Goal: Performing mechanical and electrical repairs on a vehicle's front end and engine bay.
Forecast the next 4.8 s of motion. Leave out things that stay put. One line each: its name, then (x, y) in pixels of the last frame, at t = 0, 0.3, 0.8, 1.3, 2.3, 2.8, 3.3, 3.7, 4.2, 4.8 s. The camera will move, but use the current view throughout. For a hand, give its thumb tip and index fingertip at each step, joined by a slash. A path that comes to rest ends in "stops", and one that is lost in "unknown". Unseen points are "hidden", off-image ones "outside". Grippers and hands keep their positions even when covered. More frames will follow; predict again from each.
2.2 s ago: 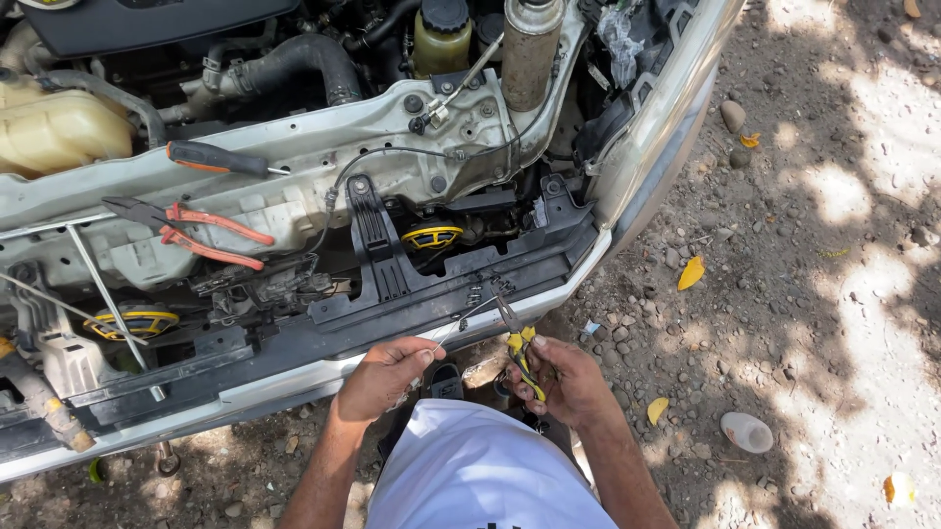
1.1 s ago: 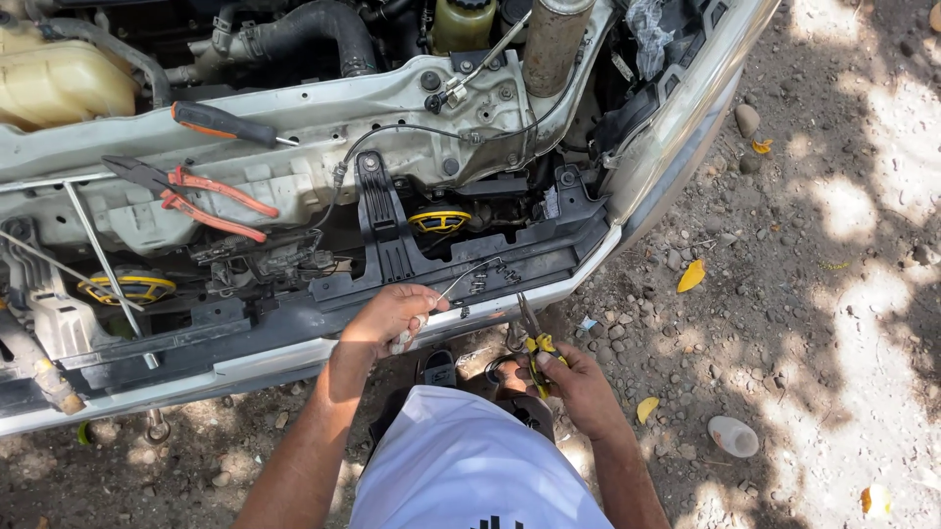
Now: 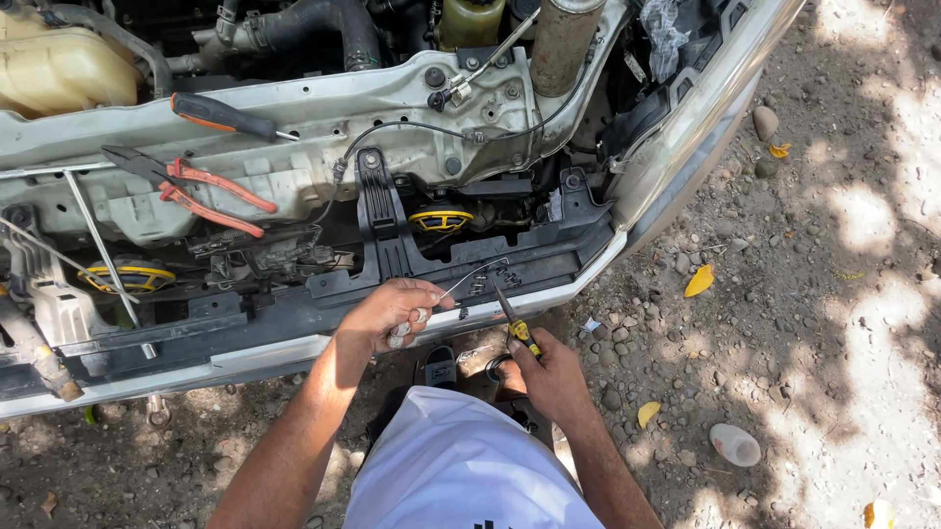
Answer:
yellow-handled needle-nose pliers: (518, 328) (517, 320) (510, 313) (506, 309) (513, 317) (512, 328) stops
long thin metal wire: (441, 298) (440, 297) (438, 297) (436, 296) (451, 301) (455, 308) stops
left hand: (436, 297)/(448, 304) (437, 296)/(448, 302) (436, 294)/(446, 303) (435, 297)/(446, 304) (442, 309)/(457, 304) (450, 310)/(470, 311) (455, 310)/(474, 310) (457, 308)/(476, 304) stops
right hand: (515, 345)/(518, 352) (513, 336)/(518, 335) (508, 330)/(516, 322) (504, 325)/(512, 326) (508, 331)/(518, 331) (501, 341)/(508, 349) (505, 346)/(512, 358) (505, 345)/(514, 358) (504, 344)/(508, 346) (503, 343)/(507, 349)

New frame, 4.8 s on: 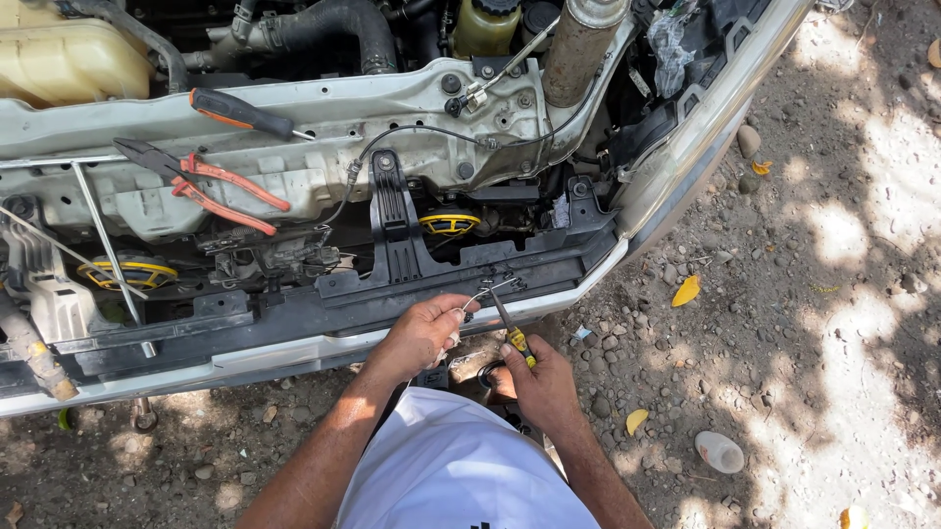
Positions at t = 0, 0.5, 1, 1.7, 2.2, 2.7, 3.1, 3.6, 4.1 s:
yellow-handled needle-nose pliers: (515, 336) (518, 340) (533, 355) (554, 372) (547, 376) (543, 381) stops
long thin metal wire: (462, 309) (464, 310) (477, 313) (478, 320) (494, 342) (494, 344) (491, 352) (490, 348) (465, 350)
left hand: (459, 314)/(475, 309) (461, 314)/(479, 308) (480, 313)/(496, 313) (475, 331)/(499, 319) (478, 362)/(496, 331) (472, 366)/(492, 337) (469, 379)/(484, 343) (470, 382)/(482, 341) (457, 355)/(482, 348)
right hand: (505, 350)/(508, 356) (507, 349)/(511, 368) (527, 368)/(523, 381) (548, 398)/(530, 388) (526, 401)/(528, 385) (525, 397)/(531, 407) (518, 402)/(523, 402) (514, 396)/(525, 407) (530, 414)/(525, 378)

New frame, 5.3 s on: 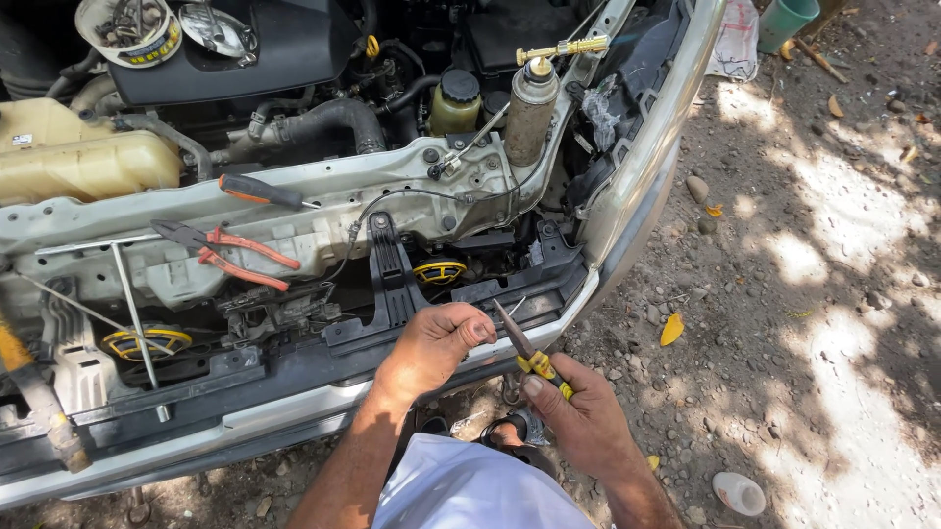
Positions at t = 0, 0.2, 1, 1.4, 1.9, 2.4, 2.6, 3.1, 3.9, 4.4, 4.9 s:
yellow-handled needle-nose pliers: (535, 361) (531, 361) (509, 353) (514, 343) (514, 341) (507, 326) (508, 324) (509, 322) (525, 334) (522, 344) (525, 343)
long thin metal wire: (485, 332) (484, 332) (464, 336) (463, 330) (459, 321) (462, 321) (466, 320) (470, 322) (504, 351) (499, 356) (488, 364)
left hand: (486, 327)/(491, 337) (484, 325)/(489, 339) (462, 338)/(473, 335) (459, 332)/(473, 329) (456, 324)/(474, 313) (461, 323)/(479, 305) (465, 324)/(482, 305) (468, 326)/(487, 310) (500, 363)/(518, 334) (493, 369)/(514, 341) (486, 373)/(509, 347)
right hand: (530, 381)/(521, 387) (526, 380)/(520, 389) (509, 368)/(503, 374) (511, 361)/(515, 357) (511, 358)/(515, 357) (503, 344)/(503, 338) (504, 340)/(501, 334) (501, 335)/(502, 329) (510, 347)/(508, 310) (504, 360)/(512, 308) (522, 358)/(529, 306)

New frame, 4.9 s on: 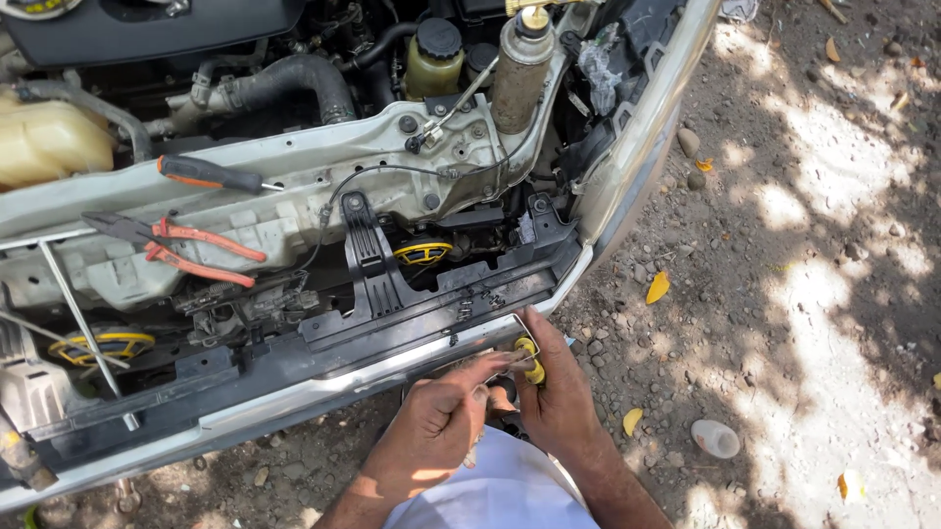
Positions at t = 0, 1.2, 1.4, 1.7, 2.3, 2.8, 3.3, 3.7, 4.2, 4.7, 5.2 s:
yellow-handled needle-nose pliers: (526, 353) (532, 373) (531, 368) (531, 369) (527, 369) (504, 378) (494, 378) (497, 379) (524, 348) (487, 334) (461, 329)
long thin metal wire: (487, 382) (503, 368) (503, 368) (496, 375) (467, 410) (451, 423) (434, 421) (410, 418) (437, 413) (416, 409) (402, 401)
short bent wire piece: hidden hidden hidden hidden hidden hidden hidden hidden (479, 355) (442, 352) (428, 337)
left hand: (484, 394)/(509, 361) (503, 375)/(516, 363) (502, 374)/(515, 364) (499, 374)/(515, 368) (495, 375)/(511, 360) (488, 384)/(502, 350) (476, 372)/(486, 353) (454, 351)/(468, 348) (468, 343)/(478, 341) (426, 332)/(434, 331) (399, 358)/(416, 351)
right hand: (523, 368)/(532, 313) (514, 378)/(525, 355) (508, 378)/(511, 356) (507, 380)/(509, 354) (497, 384)/(512, 344) (485, 389)/(485, 372) (473, 384)/(474, 377) (487, 395)/(486, 368) (495, 366)/(487, 355) (458, 352)/(452, 343) (440, 350)/(435, 348)

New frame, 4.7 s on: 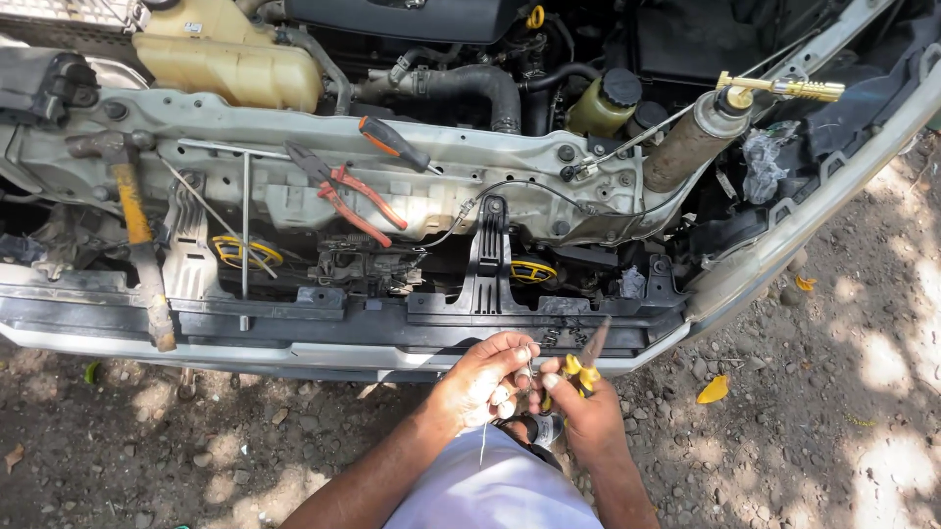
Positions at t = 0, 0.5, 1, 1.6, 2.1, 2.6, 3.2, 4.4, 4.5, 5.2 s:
yellow-handled needle-nose pliers: (581, 372) (554, 359) (579, 374) (607, 400) (585, 363) (612, 363) (703, 381) (683, 434) (680, 436) (675, 437)
long thin metal wire: (487, 416) (474, 404) (417, 297) (387, 234) (363, 185) stops
short bent wire piece: (532, 373) (520, 354) (544, 390) (550, 379) (556, 368) (563, 373) (662, 401) (633, 372) (648, 381) (668, 403)
left hand: (525, 350)/(532, 351) (491, 364)/(507, 363) (421, 313)/(416, 318) (341, 158)/(339, 150) (544, 360)/(555, 352) (538, 352)/(543, 354) (648, 407)/(653, 401) (630, 385)/(637, 374) (639, 396)/(644, 384) (666, 412)/(659, 402)
right hand: (548, 378)/(543, 368) (529, 371)/(523, 367) (555, 385)/(550, 381) (580, 402)/(574, 407) (555, 387)/(548, 388) (585, 376)/(575, 371) (676, 395)/(665, 397) (675, 456)/(658, 451) (675, 465)/(658, 459) (664, 457)/(666, 467)

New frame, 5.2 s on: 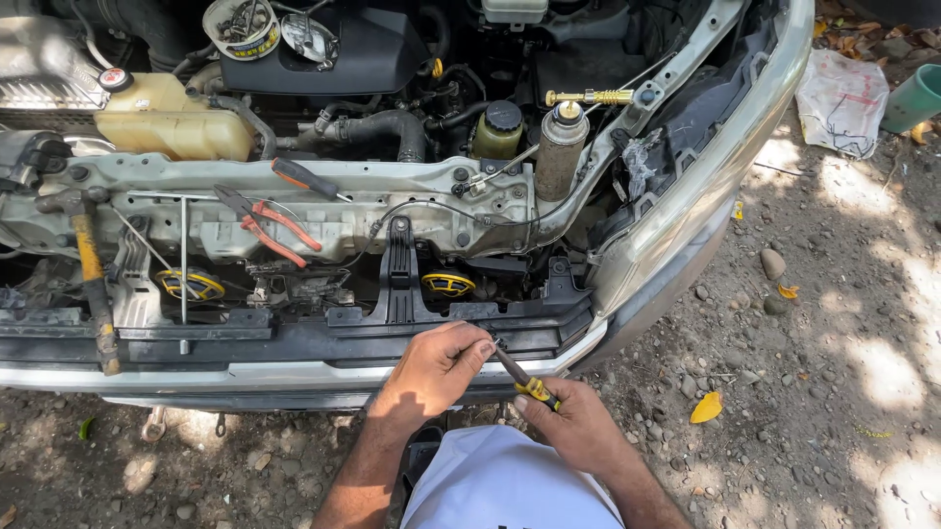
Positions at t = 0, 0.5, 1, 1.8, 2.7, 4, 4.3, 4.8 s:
yellow-handled needle-nose pliers: (532, 386) (531, 376) (530, 371) (525, 381) (524, 371) (537, 391) (544, 380) (567, 384)
short bent wire piece: (494, 342) (491, 329) (490, 320) (492, 315) (492, 318) (509, 346) (507, 333) (528, 331)
left hand: (489, 348)/(491, 344) (486, 343)/(487, 323) (477, 333)/(479, 318) (471, 328)/(474, 323) (479, 336)/(481, 320) (485, 364)/(511, 322) (485, 359)/(502, 320) (510, 352)/(516, 337)
right hand: (519, 404)/(527, 416) (521, 389)/(520, 405) (535, 371)/(517, 394) (523, 397)/(507, 401) (520, 386)/(516, 408) (521, 403)/(515, 403) (529, 389)/(539, 386) (552, 396)/(569, 401)

